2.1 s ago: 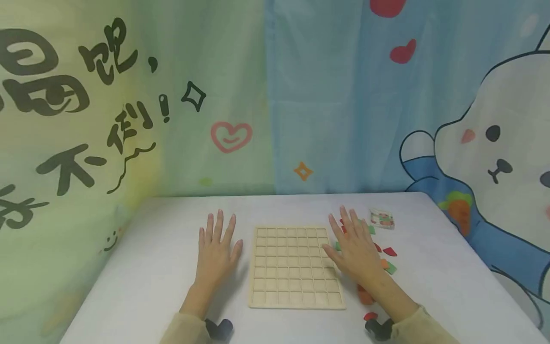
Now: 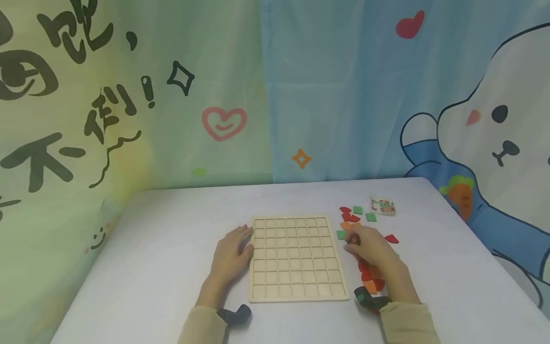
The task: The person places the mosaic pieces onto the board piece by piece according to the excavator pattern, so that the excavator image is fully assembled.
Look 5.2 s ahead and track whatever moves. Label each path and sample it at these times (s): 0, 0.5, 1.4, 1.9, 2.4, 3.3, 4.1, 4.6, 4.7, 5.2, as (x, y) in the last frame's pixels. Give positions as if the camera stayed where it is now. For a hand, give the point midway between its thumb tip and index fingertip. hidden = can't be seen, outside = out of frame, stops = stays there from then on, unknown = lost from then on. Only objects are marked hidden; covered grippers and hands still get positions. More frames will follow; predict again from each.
small blue mosaic piece: (353, 240) (349, 242) hidden hidden (328, 230) (328, 241) stops
right hand: (349, 243) (350, 245) (339, 235) (337, 233) (334, 230) (331, 236) (331, 238) stops

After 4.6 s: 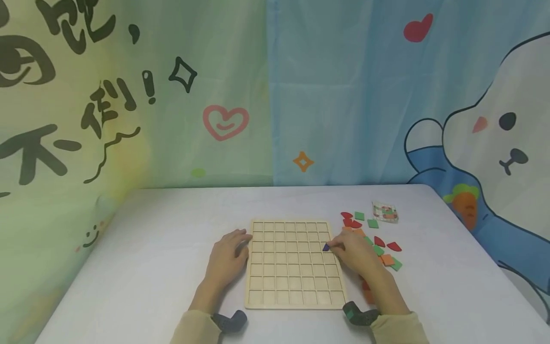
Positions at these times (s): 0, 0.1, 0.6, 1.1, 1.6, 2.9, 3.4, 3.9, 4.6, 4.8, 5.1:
right hand: (334, 246) (333, 246) (331, 246) (334, 246) (329, 244) (332, 243) (333, 243) (331, 243) (364, 229) stops

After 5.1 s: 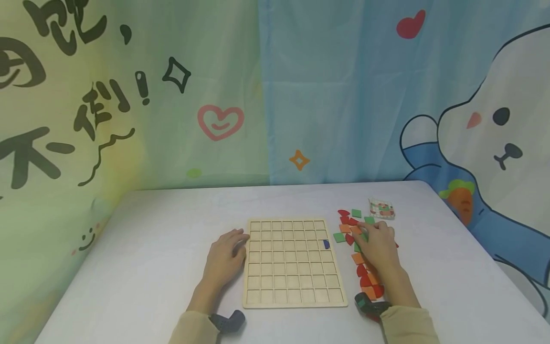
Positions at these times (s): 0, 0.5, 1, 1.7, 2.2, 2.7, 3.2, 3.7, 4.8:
orange square tile: (357, 230) (356, 230) (356, 232) (327, 253) stops
right hand: (361, 227) (360, 228) (360, 230) (334, 247) (333, 250) (349, 236) (351, 238) (345, 236) (355, 240)

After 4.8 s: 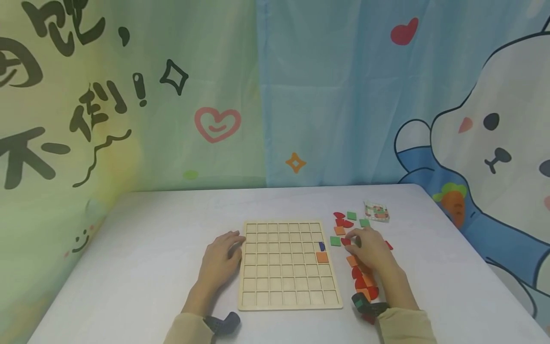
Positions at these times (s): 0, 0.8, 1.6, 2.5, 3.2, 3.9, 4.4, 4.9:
green square tile: (335, 241) (334, 242) (309, 244) stops
green square tile: (364, 223) (364, 223) (364, 223) (364, 223) (363, 224) (346, 233) (334, 241) (336, 241)
right hand: (351, 242) (340, 239) (317, 238) (314, 243) (364, 223) (353, 239) (339, 249) (337, 240)

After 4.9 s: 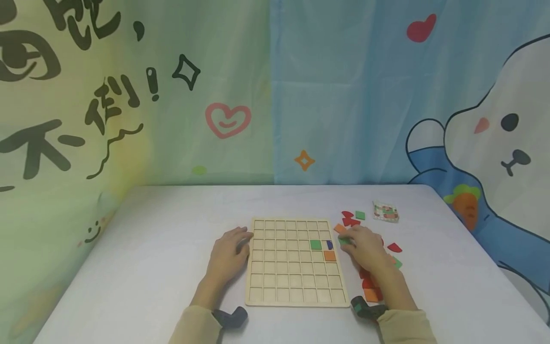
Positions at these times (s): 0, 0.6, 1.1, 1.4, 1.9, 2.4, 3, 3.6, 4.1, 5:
green square tile: (344, 241) (319, 253) stops
green square tile: (360, 215) (360, 215) (360, 215) (360, 215) (360, 215) (360, 217) (361, 233) (360, 234) (305, 253) (305, 255)
right hand: (345, 240) (324, 246) (322, 250) (322, 249) (364, 223) (363, 227) (363, 230) (364, 231) (311, 248) (310, 251)

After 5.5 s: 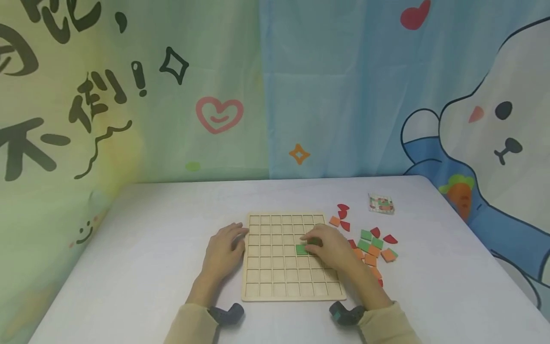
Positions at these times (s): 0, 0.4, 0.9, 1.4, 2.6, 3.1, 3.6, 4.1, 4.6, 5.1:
green square tile: (366, 234) (365, 233) (360, 234) (344, 235) (291, 253) stops
right hand: (312, 240) (368, 230) (362, 232) (346, 234) (297, 246) (296, 246) (296, 247) (368, 232) (388, 249) (392, 249)

